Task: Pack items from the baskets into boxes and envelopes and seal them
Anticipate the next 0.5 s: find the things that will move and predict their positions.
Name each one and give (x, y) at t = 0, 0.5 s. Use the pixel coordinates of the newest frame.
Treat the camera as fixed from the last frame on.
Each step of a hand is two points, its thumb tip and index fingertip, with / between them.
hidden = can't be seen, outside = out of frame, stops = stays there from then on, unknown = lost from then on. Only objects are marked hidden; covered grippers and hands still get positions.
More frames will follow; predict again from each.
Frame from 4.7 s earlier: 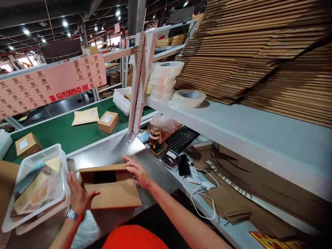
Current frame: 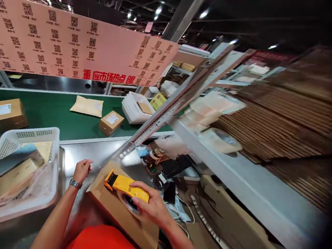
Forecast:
left hand: (92, 160)/(93, 166) (99, 169)/(98, 173)

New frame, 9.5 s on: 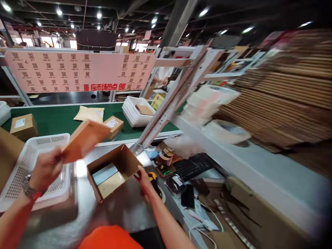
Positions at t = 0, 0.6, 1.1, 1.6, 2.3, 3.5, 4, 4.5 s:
brown cardboard box: hidden (116, 174) (116, 174) (115, 171) (109, 170) stops
flat tan packet: (85, 140) (111, 162) (103, 163) stops
bubble wrap pouch: hidden (52, 171) (55, 168) (54, 170) (72, 170) (75, 172) (124, 150) (127, 160)
small product item: hidden hidden hidden hidden (47, 168) (47, 168) (59, 163) (58, 160)
left hand: (65, 153)/(66, 157) (103, 171)/(105, 173) (60, 175)/(58, 168) (57, 178)/(55, 180) (70, 165)/(73, 176) unknown

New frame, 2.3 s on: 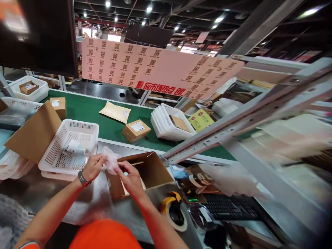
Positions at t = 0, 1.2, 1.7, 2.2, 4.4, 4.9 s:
bubble wrap pouch: (110, 160) (112, 164) (168, 160) (169, 171) (155, 173) (155, 178)
small product item: (80, 150) (80, 150) (86, 148) (86, 145) hidden hidden
right hand: (114, 167)/(114, 167) (114, 176)/(117, 158) (168, 169)/(176, 173) (178, 177)/(181, 174) (152, 184)/(144, 181) (143, 183)/(150, 190)

